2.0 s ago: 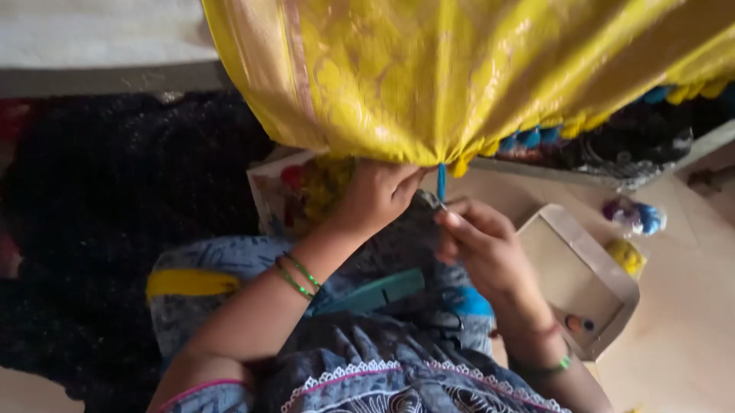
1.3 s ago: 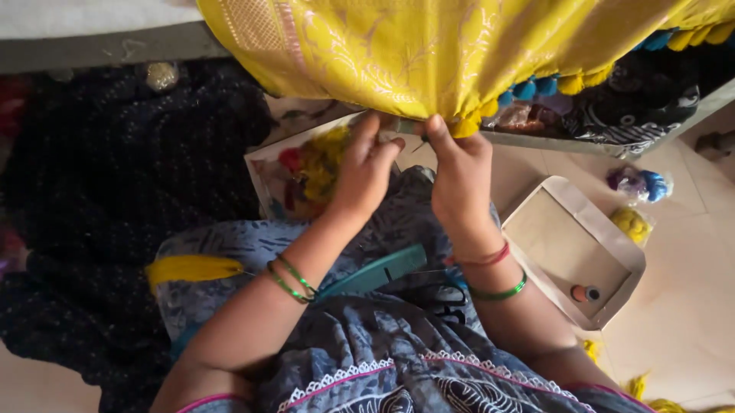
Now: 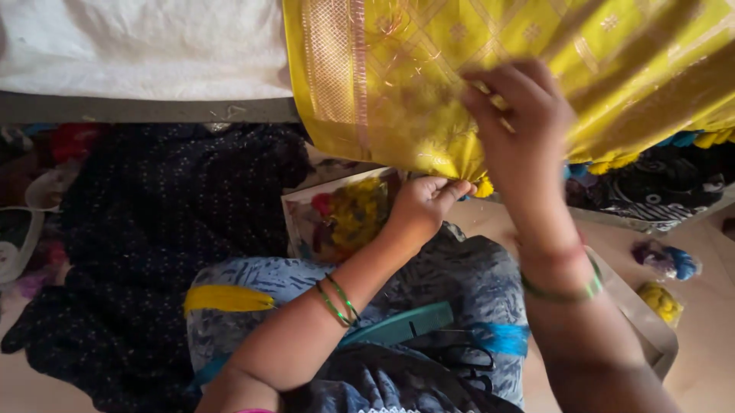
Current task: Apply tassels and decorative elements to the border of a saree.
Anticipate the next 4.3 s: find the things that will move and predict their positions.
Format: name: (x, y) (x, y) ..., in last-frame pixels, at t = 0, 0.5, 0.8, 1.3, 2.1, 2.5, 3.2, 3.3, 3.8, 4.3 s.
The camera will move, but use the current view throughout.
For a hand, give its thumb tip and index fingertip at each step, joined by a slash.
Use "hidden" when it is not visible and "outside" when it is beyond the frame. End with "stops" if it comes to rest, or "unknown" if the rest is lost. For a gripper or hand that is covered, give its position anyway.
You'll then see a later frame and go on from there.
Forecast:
yellow saree: (482, 80) (480, 83) (481, 99) (479, 111) (489, 109) (500, 91) (501, 79) (497, 83) (510, 87) (492, 81)
blue tassel: (464, 196) (466, 194) (455, 191) (457, 196) (459, 204) (449, 201) (454, 185) (455, 183) (451, 185) (448, 185)
left hand: (465, 186)/(472, 191) (458, 182)/(468, 187) (447, 174)/(457, 178) (460, 188)/(472, 193) (473, 196)/(466, 203) (461, 194)/(459, 196) (453, 186)/(456, 190) (448, 190)/(451, 191) (446, 192)/(442, 187) (439, 190)/(443, 188)
right hand: (461, 94)/(471, 72) (481, 233)/(482, 231) outside/(733, 265) (457, 239)/(447, 198) (530, 220)/(519, 204) (474, 183)/(462, 179) (454, 191)/(456, 167) (463, 191)/(466, 181) (442, 175)/(434, 162) (473, 186)/(471, 179)

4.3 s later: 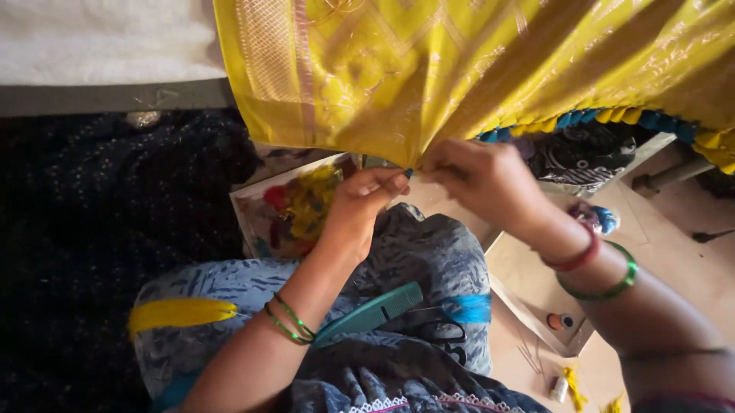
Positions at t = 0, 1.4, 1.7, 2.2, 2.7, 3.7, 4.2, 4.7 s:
yellow saree: (442, 69) (439, 83) (439, 84) (440, 78) (440, 72) (434, 77) (436, 77) (435, 71)
blue tassel: (408, 174) (418, 183) (418, 183) hidden hidden (421, 178) (421, 186) (416, 187)
left hand: (400, 181)/(404, 179) (383, 165)/(388, 173) (404, 181)/(396, 174) (424, 187)/(420, 180) (411, 175)/(409, 180) (430, 206)/(422, 193) (419, 194)/(413, 186) (407, 183)/(400, 188)
right hand: (435, 174)/(432, 167) (428, 175)/(427, 176) (428, 176)/(428, 176) (435, 193)/(434, 184) (432, 179)/(422, 168) (432, 194)/(433, 189) (441, 188)/(435, 177) (448, 190)/(434, 176)

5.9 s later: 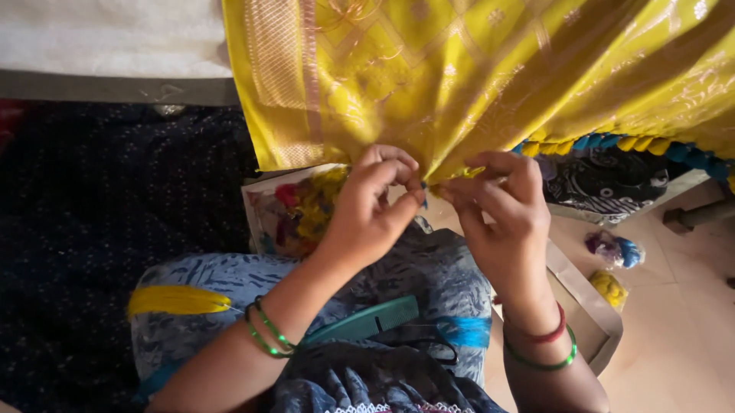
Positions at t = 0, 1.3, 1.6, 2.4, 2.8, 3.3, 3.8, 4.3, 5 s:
yellow saree: (448, 78) (447, 83) (476, 58) stops
black-handled scissors: (427, 350) (427, 350) (427, 350) (474, 407) (512, 282) (524, 266) (540, 220) (490, 185) (507, 249)
blue tassel: (423, 195) (421, 195) (425, 171) (427, 177) (435, 159) (427, 156) (435, 149) (426, 152) (419, 149)
left hand: (418, 197)/(414, 196) (405, 190)/(398, 189) (411, 195)/(412, 190) (423, 188)/(418, 190) (416, 168)/(408, 173) (418, 142)/(416, 135) (433, 162)/(438, 166) (422, 168)/(429, 171) (386, 187)/(387, 190)
right hand: (457, 195)/(450, 181) (454, 203)/(454, 202) (442, 251)/(437, 243) outside (539, 342)/(532, 335) (527, 314)/(540, 305) (540, 273)/(573, 244) (498, 244)/(537, 210) (507, 287)/(527, 270)

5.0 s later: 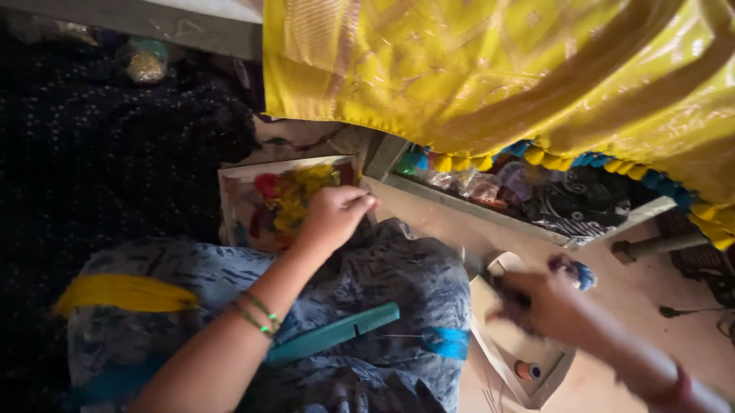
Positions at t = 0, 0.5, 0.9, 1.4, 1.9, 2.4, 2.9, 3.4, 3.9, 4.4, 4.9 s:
yellow saree: (482, 75) (482, 75) (482, 75) (482, 75) (482, 75) (419, 127) (425, 117) (416, 106) (457, 103) (453, 110) (455, 110)
black-handled scissors: (491, 279) (378, 389) (378, 389) (378, 389) (378, 389) (378, 389) (374, 391) outside (541, 311) (525, 271) (513, 267)
blue tassel: (419, 159) (419, 159) (419, 159) (419, 159) (419, 159) (419, 159) (422, 182) (393, 169) (423, 176) (432, 194) (432, 190)
sewing needle: hidden (347, 251) (334, 233) (440, 340) (494, 394) hidden hidden hidden hidden hidden hidden
left hand: (372, 199)/(372, 203) (347, 226)/(360, 224) (325, 219)/(343, 216) (276, 200)/(252, 179) (318, 163)/(338, 134) (350, 131)/(390, 135) (421, 172)/(428, 159) (430, 169)/(431, 163) (418, 152)/(421, 159) (430, 186)/(432, 177) (427, 187)/(427, 183)
right hand: (488, 318)/(509, 302) (390, 309)/(382, 279) (337, 247)/(329, 252) (514, 264)/(508, 256) (497, 401)/(497, 408) (469, 381)/(469, 377) outside/(412, 409) outside (577, 330)/(564, 356) (542, 326)/(575, 323) (546, 326)/(556, 315)

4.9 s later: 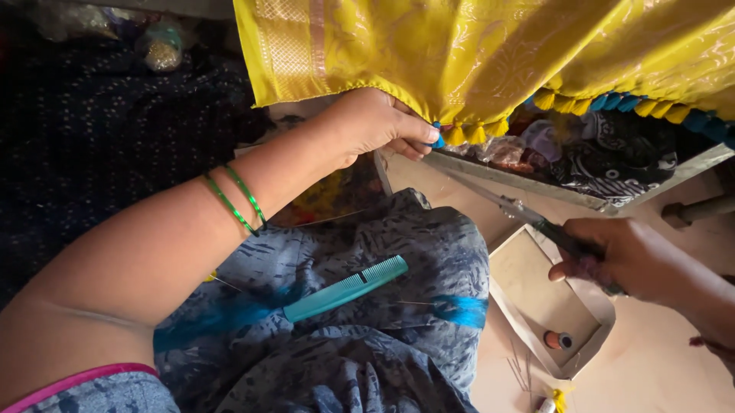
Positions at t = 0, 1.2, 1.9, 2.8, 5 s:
yellow saree: (459, 57) (466, 44) (457, 27) (485, 17) hidden
black-handled scissors: (528, 216) (523, 205) (556, 221) (506, 283) (384, 320)
long blue thread skein: (218, 321) (218, 321) (218, 321) (218, 321) (196, 302)
blue tassel: (438, 138) (441, 130) (412, 119) (444, 121) (444, 121)
left hand: (433, 134)/(433, 132) (435, 125)/(432, 130) (421, 105)/(426, 110) (434, 67)/(427, 81) (114, 349)/(114, 314)
right hand: (563, 270)/(573, 259) (538, 256)/(573, 258) (587, 270)/(596, 262) (518, 328)/(518, 299) (483, 285)/(485, 277)

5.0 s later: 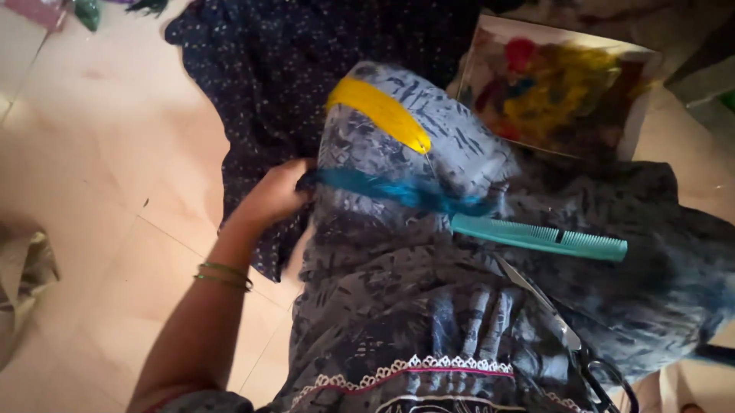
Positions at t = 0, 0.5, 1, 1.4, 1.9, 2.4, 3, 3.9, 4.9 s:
teal comb: (537, 237) (537, 237) (537, 237) (545, 255) (554, 277) outside outside (663, 379) (671, 392)
long blue thread skein: (385, 189) (287, 133) (142, 149) (308, 211) (499, 281) (499, 281) hidden hidden hidden
left hand: (309, 190)/(319, 161) (198, 123)/(207, 124) (282, 167)/(282, 160) outside outside unknown
right hand: (680, 351)/(690, 346) (703, 327)/(714, 322) unknown

